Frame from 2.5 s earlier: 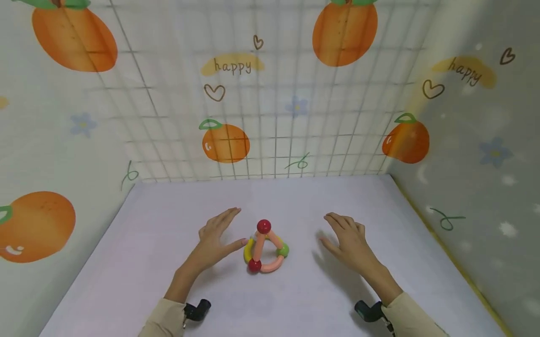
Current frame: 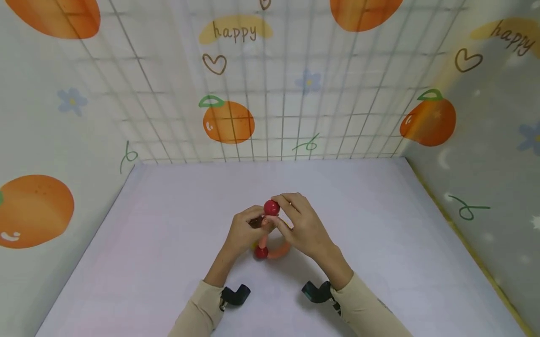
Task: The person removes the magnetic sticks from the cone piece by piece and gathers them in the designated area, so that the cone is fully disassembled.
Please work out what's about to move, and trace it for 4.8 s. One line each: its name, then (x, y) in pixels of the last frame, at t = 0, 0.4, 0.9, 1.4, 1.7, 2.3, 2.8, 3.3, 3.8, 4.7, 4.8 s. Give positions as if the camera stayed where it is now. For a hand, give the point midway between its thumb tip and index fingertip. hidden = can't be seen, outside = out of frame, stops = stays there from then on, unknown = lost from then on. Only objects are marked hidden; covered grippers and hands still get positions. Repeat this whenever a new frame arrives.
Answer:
red magnetic ball: (272, 208) (289, 196) (311, 190) (315, 195) (316, 199) stops
straight pink magnetic stick: (282, 227) (282, 227) (282, 227) (282, 227) (282, 227) (282, 227) (282, 227) (282, 227) (279, 223) (309, 230) (310, 232)
right hand: (269, 210) (286, 198) (307, 192) (312, 196) (312, 199) (311, 202) (315, 196) (278, 220) (275, 223) (316, 228) (316, 231)

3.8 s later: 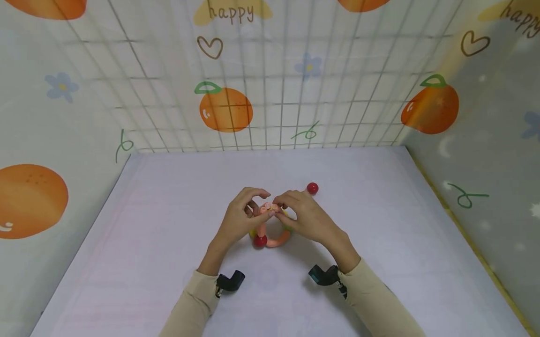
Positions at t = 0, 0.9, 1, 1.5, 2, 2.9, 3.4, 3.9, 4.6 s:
straight pink magnetic stick: (278, 212) (308, 218) (309, 221) (308, 223) (301, 223) hidden hidden hidden (306, 245)
straight pink magnetic stick: (262, 227) (260, 227) (259, 227) (258, 226) (257, 227) (249, 227) (246, 221) (247, 220) (244, 213)
red magnetic ball: (261, 241) (261, 241) (261, 241) (261, 241) (261, 241) (261, 241) (256, 235) (257, 234) (254, 228)
curved yellow magnetic stick: (252, 233) (252, 233) (252, 233) (252, 233) (252, 233) (252, 233) (252, 212) (253, 212) (256, 209)
left hand: (269, 205) (268, 207) (267, 207) (263, 209) (261, 222) (245, 217) (242, 212) (242, 212) (238, 205)
right hand: (274, 212) (315, 216) (315, 219) (306, 216) (294, 217) (283, 230) stops

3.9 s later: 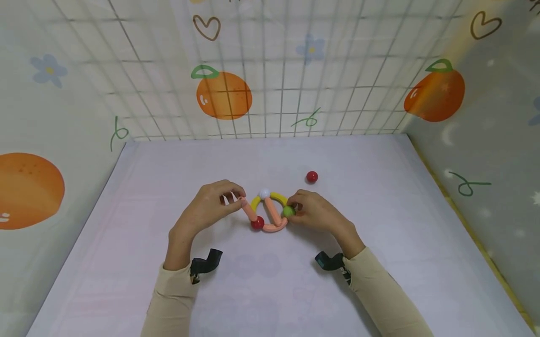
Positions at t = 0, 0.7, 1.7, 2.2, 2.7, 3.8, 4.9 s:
straight pink magnetic stick: hidden (308, 234) (298, 245) stops
straight pink magnetic stick: (249, 210) (247, 201) (229, 210) (228, 222) stops
straight pink magnetic stick: (273, 212) (273, 212) (273, 212) (269, 215) (272, 206) (317, 178) (319, 188)
left hand: (242, 201) (239, 194) (222, 203) (266, 192) (271, 192) (270, 195) (276, 195)
right hand: (286, 213) (283, 215) (278, 217) (267, 222) (272, 214) (323, 178) (328, 183)

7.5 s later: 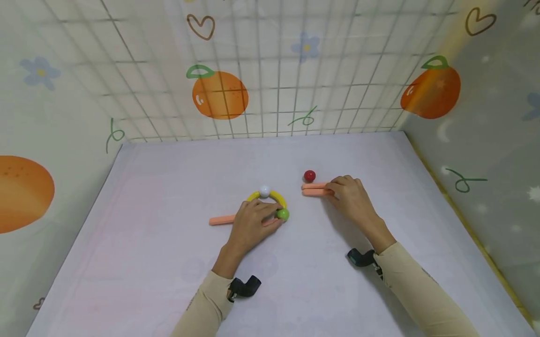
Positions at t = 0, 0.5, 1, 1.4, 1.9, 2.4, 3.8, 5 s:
straight pink magnetic stick: (223, 220) (223, 220) (223, 220) (230, 223) (237, 225) (270, 224) (281, 212) (312, 199)
red magnetic ball: hidden hidden (247, 214) (249, 210) (251, 206) (263, 203) stops
green magnetic ball: (283, 214) (283, 214) (283, 215) (281, 208) (272, 185) (256, 178) (229, 195) (230, 195)
white magnetic ball: (264, 191) (264, 191) (264, 191) (262, 186) (242, 181) hidden hidden hidden
curved yellow magnetic stick: (253, 196) (253, 196) (256, 194) (251, 193) (239, 190) (252, 209) (258, 219) (258, 219)
curved yellow magnetic stick: (278, 198) (278, 198) (279, 198) (276, 193) (257, 178) (241, 183) hidden hidden
curved pink magnetic stick: hidden hidden (266, 224) (265, 218) (268, 201) (267, 189) (244, 192) (244, 191)
left hand: (281, 215) (280, 214) (260, 205) (252, 209) (243, 202) (253, 208) (262, 201) (262, 201)
right hand: (324, 194) (324, 196) (295, 212) (293, 221) (294, 224) (293, 224) (288, 219) (322, 202)

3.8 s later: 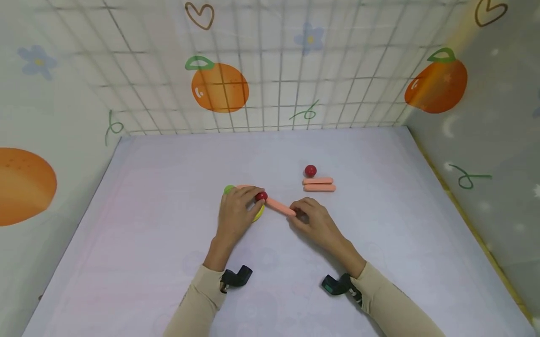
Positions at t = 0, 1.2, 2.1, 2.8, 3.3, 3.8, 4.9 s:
straight pink magnetic stick: (281, 208) (313, 195) (320, 194) stops
red magnetic ball: (262, 197) (263, 196) (262, 197) (262, 196) (263, 194) (271, 190) (270, 182)
green magnetic ball: (229, 190) (230, 190) (230, 190) (231, 190) (232, 188) (238, 193) (244, 198)
white magnetic ball: hidden hidden hidden hidden (240, 218) (258, 219) (273, 210)
curved yellow magnetic stick: (258, 214) (259, 214) (259, 214) (258, 212) (257, 211) (271, 207) (279, 191)
curved yellow magnetic stick: hidden hidden hidden hidden (228, 199) (244, 214) (256, 213)
curved pink magnetic stick: (244, 186) (244, 186) (244, 187) (243, 186) (249, 186) (254, 187) (255, 184)
left hand: (262, 196) (262, 196) (262, 196) (263, 195) (234, 187) (239, 193) (247, 196)
right hand: (288, 214) (323, 198) (331, 195) (333, 194) (331, 194) (303, 208) (276, 212)

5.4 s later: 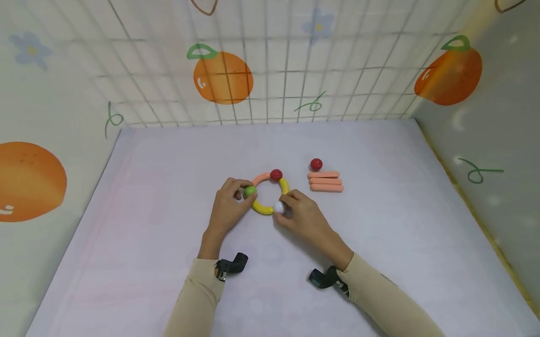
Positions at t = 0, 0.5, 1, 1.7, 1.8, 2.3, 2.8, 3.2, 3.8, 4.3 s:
white magnetic ball: (279, 207) (299, 206) (331, 167) stops
right hand: (277, 209) (295, 209) (328, 168) (327, 161) (327, 162) (330, 159) (297, 178) (274, 198) (267, 210) (271, 213)

